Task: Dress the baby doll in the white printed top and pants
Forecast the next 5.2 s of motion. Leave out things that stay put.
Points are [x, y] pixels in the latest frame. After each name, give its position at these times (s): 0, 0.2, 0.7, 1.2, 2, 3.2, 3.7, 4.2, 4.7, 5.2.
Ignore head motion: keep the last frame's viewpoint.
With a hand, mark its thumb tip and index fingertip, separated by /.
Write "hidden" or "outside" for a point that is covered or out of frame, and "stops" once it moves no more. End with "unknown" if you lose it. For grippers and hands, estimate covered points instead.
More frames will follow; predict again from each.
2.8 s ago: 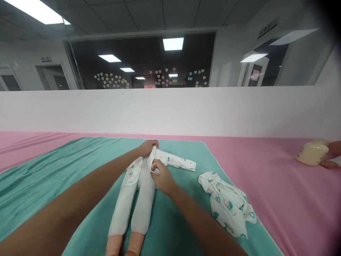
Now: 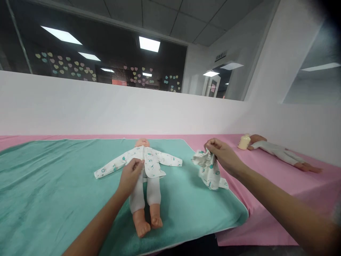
white printed baby pants: [209, 169] [199, 184] outside outside outside outside outside outside [148, 241] [149, 247]
left hand: [145, 163]/[145, 167] [184, 193]/[177, 171] [154, 200]/[145, 218] [108, 225]/[87, 242] [157, 245]/outside outside outside outside/[126, 248] [159, 215]/[163, 193] [145, 233]/[158, 205]
right hand: [207, 145]/[207, 149] [215, 139]/[212, 148] [184, 194]/[182, 190] outside outside outside unknown

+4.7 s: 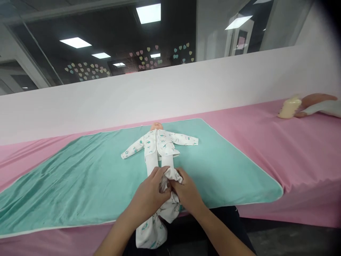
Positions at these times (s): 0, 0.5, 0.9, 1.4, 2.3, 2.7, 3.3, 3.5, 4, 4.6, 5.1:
white printed baby pants: [161, 206] [163, 211] [162, 204] [164, 198] [158, 177] [157, 176] [154, 177] [153, 179] [149, 178] [152, 174] [155, 172]
left hand: [169, 188]/[172, 169] [157, 200]/[169, 179] [164, 185]/[172, 171] [162, 176]/[167, 165] [146, 151]/[148, 149] [147, 156]/[148, 150] [151, 157]/[153, 160] [144, 148]/[149, 154] [144, 149]/[151, 149] [147, 152]/[151, 147] [147, 151]/[154, 149]
right hand: [171, 179]/[169, 176] [173, 189]/[177, 191] [178, 187]/[178, 184] [181, 178]/[179, 175] [182, 161]/[175, 163] [176, 153]/[172, 150] [154, 149]/[154, 151] [152, 168]/[151, 166] [151, 170]/[148, 168] stops

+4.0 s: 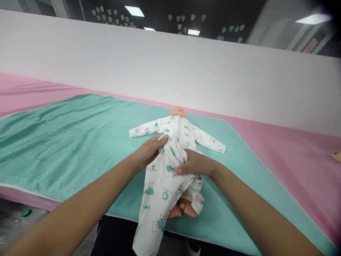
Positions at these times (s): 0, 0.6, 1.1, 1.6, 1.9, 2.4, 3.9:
baby doll: [177, 144] [177, 144] [177, 144] [177, 144] [177, 144] [177, 144] [181, 155]
white printed baby pants: [166, 181] [170, 177] [175, 176] [178, 177] [180, 174] [177, 171] [171, 209]
left hand: [170, 137]/[176, 141] [173, 143]/[177, 138] [172, 142]/[179, 141] [181, 149]/[180, 149] [180, 159]/[182, 156] [172, 147]/[178, 141] [182, 229]/[177, 213]
right hand: [174, 174]/[165, 164] [174, 176]/[166, 166] [174, 175]/[167, 166] [190, 172]/[176, 168] [183, 157]/[178, 157] [176, 179]/[167, 159] [175, 196]/[178, 185]

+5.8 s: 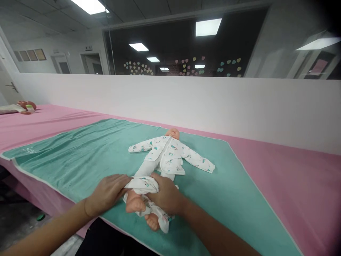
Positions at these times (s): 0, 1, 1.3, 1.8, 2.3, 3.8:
baby doll: [161, 162] [155, 158] [155, 158] [155, 158] [155, 158] [166, 152]
white printed baby top: [167, 151] [164, 150] [161, 147] [166, 151] [159, 143] [159, 143]
white printed baby pants: [148, 194] [148, 193] [149, 191] [149, 191] [147, 195] [164, 174]
left hand: [129, 187]/[132, 183] [146, 146]/[147, 149] [140, 145]/[140, 141] [154, 166]/[152, 173] [144, 187]/[145, 186] [158, 143]/[158, 141]
right hand: [148, 192]/[147, 186] [158, 173]/[155, 171] [166, 162]/[168, 160] [191, 169]/[195, 168] [160, 183]/[161, 183] [176, 150]/[176, 145]

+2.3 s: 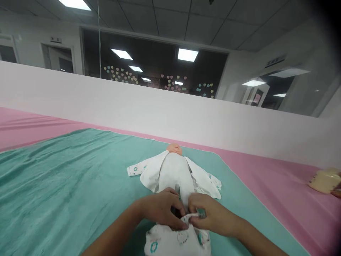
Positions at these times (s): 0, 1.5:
baby doll: [176, 182] [179, 172]
white printed baby pants: [178, 238] [179, 200]
left hand: [186, 231]/[183, 228] [168, 163]/[167, 160]
right hand: [195, 218]/[197, 219] [189, 169]/[186, 163]

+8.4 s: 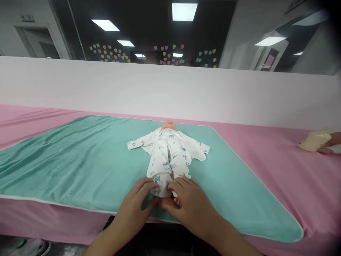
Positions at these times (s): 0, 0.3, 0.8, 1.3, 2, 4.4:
white printed baby pants: [169, 161] [169, 164] [169, 164] [168, 167] [170, 160] [180, 175]
left hand: [155, 195]/[159, 188] [151, 199]/[155, 201] [165, 204]/[166, 196] [145, 209]/[150, 199] [178, 204]/[182, 196] [152, 160]/[155, 165]
right hand: [167, 203]/[170, 198] [161, 202]/[163, 206] [167, 200]/[172, 207] [156, 230]/[151, 232] [189, 203]/[185, 204] unknown

